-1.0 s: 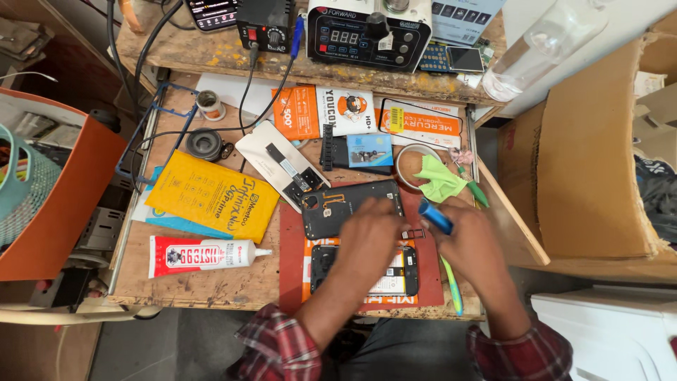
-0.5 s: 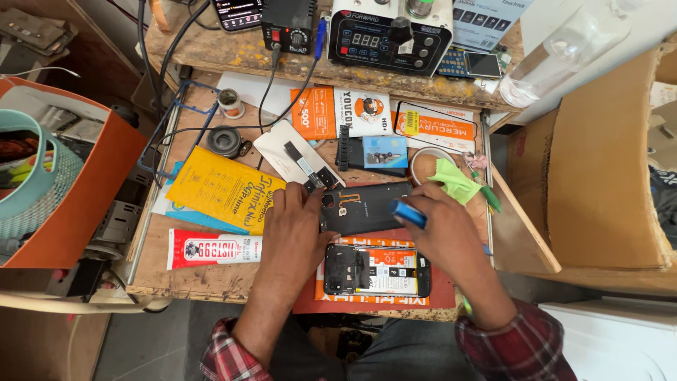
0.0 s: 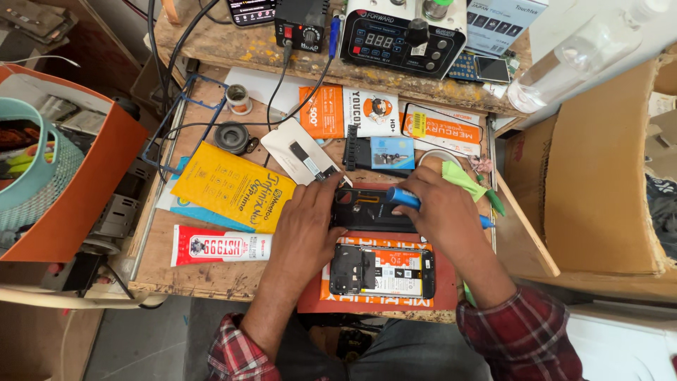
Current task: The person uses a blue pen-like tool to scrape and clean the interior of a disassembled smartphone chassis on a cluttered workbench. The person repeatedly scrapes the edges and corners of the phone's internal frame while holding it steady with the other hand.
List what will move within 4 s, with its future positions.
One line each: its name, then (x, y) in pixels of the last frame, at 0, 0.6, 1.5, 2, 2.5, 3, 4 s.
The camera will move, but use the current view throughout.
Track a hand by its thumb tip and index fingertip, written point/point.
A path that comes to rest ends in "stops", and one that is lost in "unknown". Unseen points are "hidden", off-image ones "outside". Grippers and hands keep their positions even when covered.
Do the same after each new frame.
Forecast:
black phone back cover: (376, 210) (377, 228) (383, 202) (386, 183) (388, 180) (386, 180) (395, 187)
blue pen-like tool: (423, 204) (443, 256) (422, 212) (385, 220) (409, 220) stops
left hand: (343, 235)/(338, 176) (331, 229)/(343, 214) (338, 201)/(337, 191) (327, 199)/(323, 193) (329, 200)/(327, 195) (343, 207)/(339, 203) (354, 216)/(351, 211)
right hand: (395, 215)/(398, 189) (419, 251)/(406, 228) (413, 214)/(422, 179) (404, 238)/(386, 208) (379, 221)/(379, 206) (361, 222)/(358, 215) (368, 230)/(370, 222)

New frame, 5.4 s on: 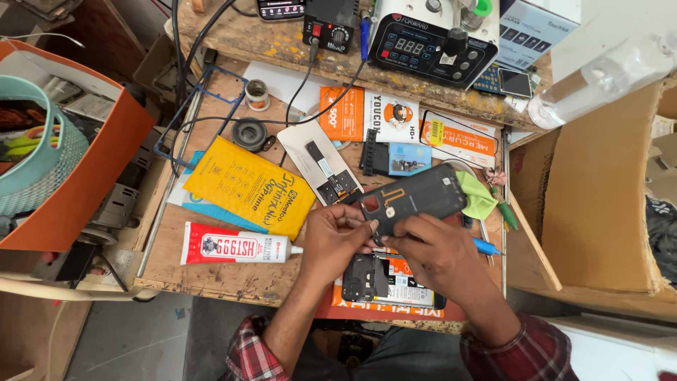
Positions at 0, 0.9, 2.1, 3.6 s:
black phone back cover: (413, 201) (407, 186) (319, 225) (207, 312)
clear plastic spray bottle: (594, 85) (594, 85) (632, 131) (344, 356)
left hand: (375, 224)/(369, 224) (358, 213)/(353, 210) (271, 199)/(288, 194) outside/(250, 207)
right hand: (399, 248)/(386, 241) (406, 244)/(400, 236) (650, 123)/(668, 114) (316, 337)/(335, 269)

